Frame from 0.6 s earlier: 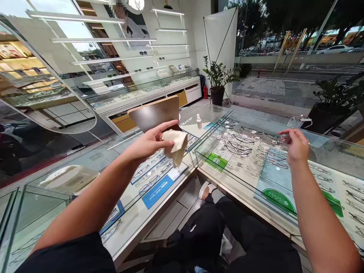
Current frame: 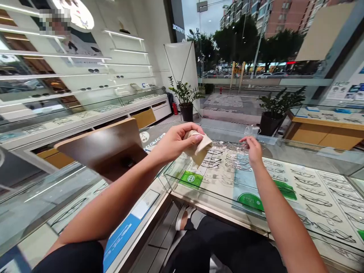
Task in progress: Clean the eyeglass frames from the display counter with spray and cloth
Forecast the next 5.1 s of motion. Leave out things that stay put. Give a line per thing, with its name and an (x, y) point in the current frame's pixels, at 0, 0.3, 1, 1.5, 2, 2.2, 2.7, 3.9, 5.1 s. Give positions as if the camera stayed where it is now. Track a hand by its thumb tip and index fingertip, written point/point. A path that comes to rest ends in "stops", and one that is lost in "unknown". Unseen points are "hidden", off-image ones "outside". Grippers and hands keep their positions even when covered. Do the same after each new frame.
cream cleaning cloth: (200, 147) (218, 137) (219, 140) (219, 142) (226, 139) (228, 138) stops
clear-framed eyeglasses: (248, 137) (250, 135) (239, 136) (230, 143) stops
left hand: (205, 138)/(202, 137) (224, 125)/(218, 127) (224, 130)/(221, 129) (228, 139)/(224, 138) (229, 137)/(218, 140) (229, 137)/(228, 137) (229, 137)/(229, 131) (230, 138)/(229, 142) (229, 136)/(229, 141)
right hand: (246, 137)/(243, 141) (248, 136)/(244, 140) (239, 139)/(236, 143) (231, 145)/(229, 150) stops

